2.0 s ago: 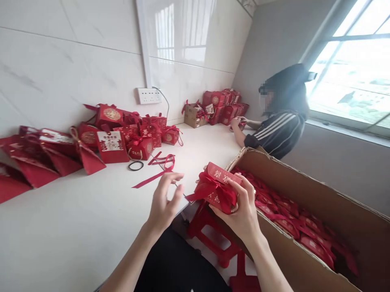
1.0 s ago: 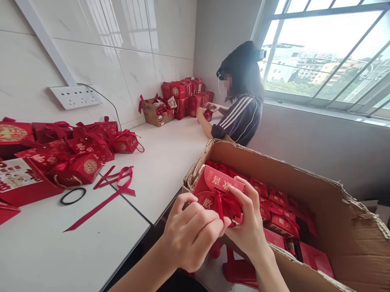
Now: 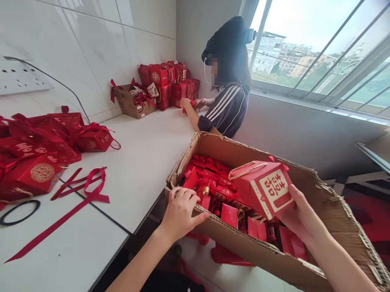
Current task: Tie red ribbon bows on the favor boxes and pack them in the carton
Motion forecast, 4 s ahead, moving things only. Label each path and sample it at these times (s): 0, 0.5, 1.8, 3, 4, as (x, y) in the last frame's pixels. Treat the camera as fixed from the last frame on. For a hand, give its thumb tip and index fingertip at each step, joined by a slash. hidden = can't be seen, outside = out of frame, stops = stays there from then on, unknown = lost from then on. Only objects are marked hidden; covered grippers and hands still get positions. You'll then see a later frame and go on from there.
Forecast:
red favor box with gold characters and bow: (263, 188) (250, 179) (218, 158) (207, 152) (202, 159)
left hand: (207, 212)/(199, 204) (206, 211)/(199, 205) (211, 215)/(200, 206) (203, 195)/(196, 201) (191, 226)/(182, 233)
right hand: (283, 184)/(271, 182) (265, 177)/(253, 177) (226, 154)/(224, 158) (207, 154)/(214, 146) (200, 176)/(213, 145)

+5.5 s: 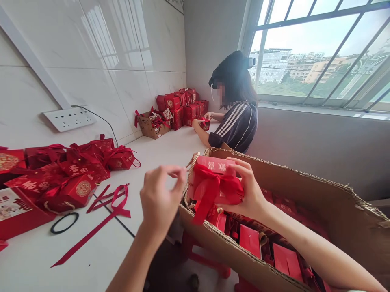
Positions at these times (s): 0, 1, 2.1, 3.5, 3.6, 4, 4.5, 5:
red favor box with gold characters and bow: (216, 182) (219, 168) (232, 171) (215, 179) stops
red favor box with round gold emblem and bow: (73, 193) (73, 193) (73, 193) (73, 193) (73, 193) (73, 193) (77, 199) (90, 279)
left hand: (182, 173)/(181, 174) (190, 183)/(192, 169) (196, 200)/(201, 202) (191, 207)/(189, 194) (168, 217)/(168, 204) (81, 269)/(93, 253) (66, 273)/(75, 262) (26, 291)/outside
right hand: (217, 203)/(229, 166) (231, 170)/(229, 159) (235, 184)/(243, 163) (213, 174)/(215, 164) unknown

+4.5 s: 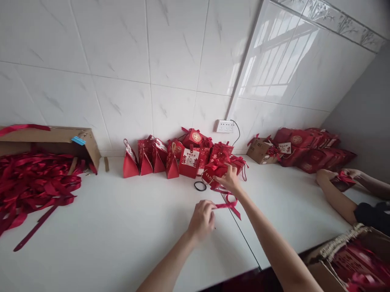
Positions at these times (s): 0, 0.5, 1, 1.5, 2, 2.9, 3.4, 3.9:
red favor box with round gold emblem and bow: (216, 172) (234, 233) (236, 237) (235, 230) (241, 235) (237, 235) (236, 235) (240, 233)
left hand: (210, 213)/(216, 211) (215, 208)/(211, 213) (226, 219)/(217, 232) (222, 219)/(217, 226) (236, 226)/(237, 230) (230, 217)/(226, 213) (223, 218)/(218, 232) (230, 218)/(227, 223)
right hand: (215, 178)/(225, 166) (253, 227)/(259, 217) (242, 216)/(251, 228) (223, 245)/(221, 241) (233, 253)/(231, 255) (265, 225)/(268, 245) (252, 222)/(255, 236) (245, 261)/(247, 214)

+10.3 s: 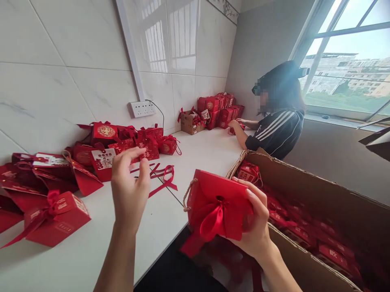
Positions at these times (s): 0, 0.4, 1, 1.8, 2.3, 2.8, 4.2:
red favor box with round gold emblem and bow: (219, 206) (211, 204) (217, 206) (264, 198) (246, 195) (259, 203) (269, 180)
left hand: (153, 160)/(151, 152) (208, 229)/(213, 230) (218, 243)/(228, 249) (206, 188)/(205, 193) (236, 186)/(226, 185) (249, 204)/(261, 203) (240, 192)/(242, 192)
right hand: (216, 213)/(244, 189) (210, 215)/(240, 190) (217, 216)/(251, 194) (275, 191)/(248, 195) (238, 210)/(259, 185) (250, 219)/(274, 197) (269, 183)/(276, 175)

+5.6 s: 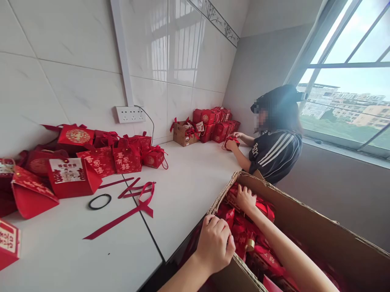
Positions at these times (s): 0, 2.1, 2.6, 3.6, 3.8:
red favor box with round gold emblem and bow: (259, 209) hidden hidden (251, 239) (251, 239)
red favor box with cream label and bow: (7, 243) outside (19, 290) (121, 257) (118, 261)
left hand: (229, 236)/(230, 238) outside outside (95, 253)/(103, 243) (86, 268)/outside
right hand: (233, 193)/(238, 186) (214, 205)/(214, 187) (186, 276)/(179, 247) (139, 268)/(150, 279) outside

